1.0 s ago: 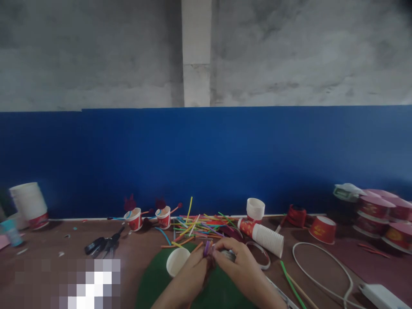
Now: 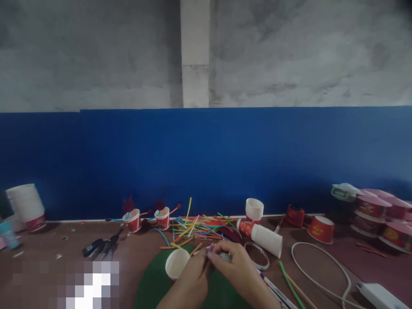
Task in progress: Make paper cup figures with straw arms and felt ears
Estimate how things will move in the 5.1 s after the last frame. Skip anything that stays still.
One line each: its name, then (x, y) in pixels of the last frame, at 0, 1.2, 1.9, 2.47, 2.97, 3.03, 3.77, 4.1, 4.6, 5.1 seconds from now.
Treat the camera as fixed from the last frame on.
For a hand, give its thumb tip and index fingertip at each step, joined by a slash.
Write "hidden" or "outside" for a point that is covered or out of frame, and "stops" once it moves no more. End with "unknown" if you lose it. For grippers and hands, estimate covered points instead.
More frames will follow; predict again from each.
purple, orange and white straw bundle: (209, 251) (207, 253) (208, 252) (209, 252) (210, 250) (210, 250) (210, 257) (209, 261) (212, 251) (205, 239)
clear tape roll: (225, 257) (224, 257) (224, 258) (224, 258) (225, 257) (225, 257) (228, 257) (227, 276) (225, 270) (211, 249)
left hand: (220, 254)/(223, 254) (218, 247)/(220, 264) (217, 253)/(222, 253) stops
right hand: (209, 253)/(210, 263) (211, 253)/(212, 265) (212, 254)/(210, 264) (214, 255)/(212, 264) (208, 252)/(211, 260) (208, 251)/(212, 260) (212, 260)/(205, 249) (214, 253)/(212, 257) (213, 240)/(210, 242) (210, 250)/(214, 262)

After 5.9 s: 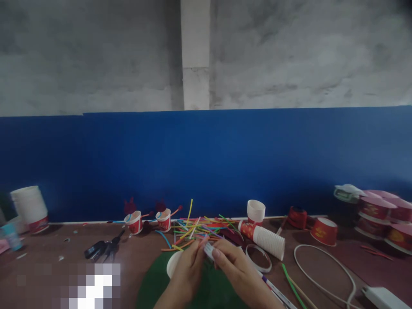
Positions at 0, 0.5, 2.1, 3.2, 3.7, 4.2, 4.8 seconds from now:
purple, orange and white straw bundle: (205, 241) (205, 245) (207, 243) (205, 243) (211, 253) (218, 263) (229, 291)
clear tape roll: (210, 252) (213, 251) (218, 265) (222, 258) (221, 258) (213, 249) (223, 232)
left hand: (206, 243)/(211, 249) (207, 246)/(210, 255) (206, 244)/(209, 252) (205, 241)/(203, 257) unknown
right hand: (212, 248)/(218, 268) (217, 250)/(218, 271) (220, 271)/(217, 277) (222, 260)/(224, 271) (222, 261)/(227, 273) (223, 260)/(212, 271) (218, 246)/(212, 227)

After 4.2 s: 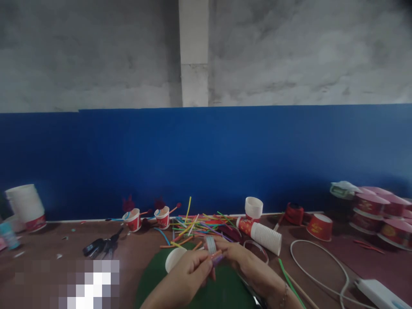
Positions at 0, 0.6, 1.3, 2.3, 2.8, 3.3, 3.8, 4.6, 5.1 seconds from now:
purple, orange and white straw bundle: (216, 259) (226, 286) (206, 247) (213, 256) (211, 262) (206, 250) (206, 256) (204, 256) (213, 261)
clear tape roll: (211, 245) (221, 229) (216, 257) (214, 245) (213, 240) (221, 257) (218, 267) (216, 276) (218, 285)
black-handled scissors: (258, 302) (258, 302) (258, 302) (258, 302) (258, 302) (258, 302) (253, 288) (248, 273) (243, 276)
left hand: (216, 257)/(215, 282) (230, 279)/(230, 298) (208, 241)/(207, 253) (214, 250)/(211, 254) (226, 271)/(211, 261) (211, 248)/(211, 256) (207, 260)/(213, 255) (203, 258)/(214, 258) (214, 259)/(221, 265)
right hand: (221, 256)/(210, 267) (216, 242)/(210, 224) (219, 276)/(210, 271) unknown

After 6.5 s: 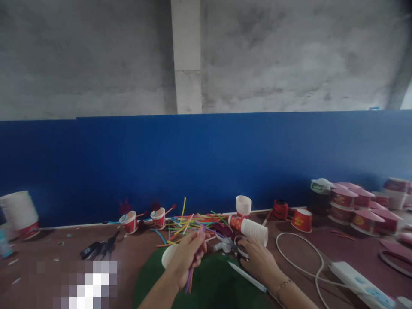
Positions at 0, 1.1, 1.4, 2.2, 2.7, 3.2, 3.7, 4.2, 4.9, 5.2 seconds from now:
purple, orange and white straw bundle: (194, 257) (192, 254) (196, 249) (200, 252) (189, 262) (196, 264) (197, 251) (195, 241) (192, 247) (198, 250)
black-handled scissors: (237, 249) (222, 258) (219, 263) (215, 265) (220, 262) (214, 267) (208, 267) stops
left hand: (204, 230)/(208, 240) (198, 237)/(203, 247) (199, 243)/(200, 258) (202, 250)/(204, 267) (193, 239)/(197, 239) (194, 240)/(193, 233) (194, 242)/(198, 237) (190, 234)/(195, 237) (195, 235)/(197, 244) (199, 242)/(201, 255)
right hand: (245, 257)/(238, 246) (220, 263)/(217, 260) (220, 283)/(212, 261) (216, 286)/(207, 270) (223, 274)/(219, 263) (219, 279)/(216, 268) (200, 227)/(196, 233) (193, 235)/(187, 236) (209, 262)/(193, 252) (206, 244)/(209, 245)

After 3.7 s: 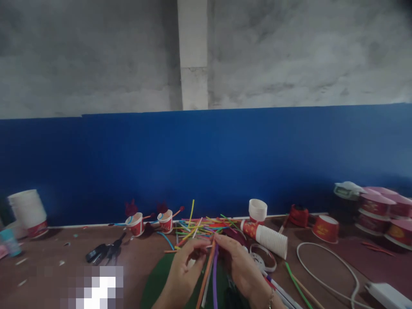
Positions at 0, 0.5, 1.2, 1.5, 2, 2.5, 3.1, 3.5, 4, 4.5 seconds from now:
purple, orange and white straw bundle: (212, 264) (208, 251) (205, 258) (213, 262) (212, 258) (226, 255) (223, 256) (224, 253) (219, 254) (220, 252)
red and white paper cup with holes: (190, 265) (190, 265) (190, 265) (190, 265) (190, 265) (190, 265) (206, 273) (212, 271) (206, 270) (206, 270)
left hand: (208, 253)/(212, 247) (202, 243)/(207, 245) (209, 246)/(211, 255) (214, 253)/(215, 267) (212, 250)/(216, 260) (200, 281)/(194, 236) (198, 288)/(200, 253) (208, 285)/(206, 253) (207, 284)/(205, 254) (206, 289)/(205, 256)
right hand: (214, 236)/(209, 242) (206, 245)/(198, 245) (224, 276)/(206, 262) (221, 255)/(224, 256) (220, 231)/(219, 241) (219, 239)/(220, 249) (215, 248)/(213, 253) (213, 250)/(211, 257) (208, 255)/(207, 262) (209, 250)/(208, 256)

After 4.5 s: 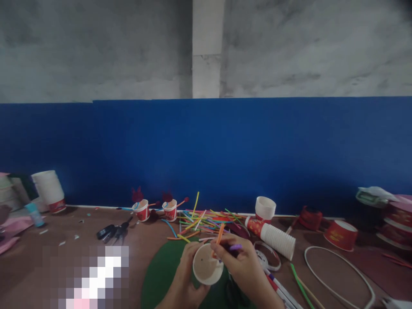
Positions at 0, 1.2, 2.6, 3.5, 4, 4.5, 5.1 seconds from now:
purple, orange and white straw bundle: (222, 245) (219, 247) (205, 256) (205, 255) (197, 252) (208, 260) (208, 269)
left hand: (206, 278)/(207, 247) (206, 276)/(206, 248) (215, 285)/(211, 250) unknown
right hand: (211, 242)/(210, 248) (209, 245)/(208, 253) (208, 256)/(203, 262) (208, 258)/(199, 252) (201, 274)/(185, 266) (205, 241)/(200, 248) (211, 256)/(208, 268)

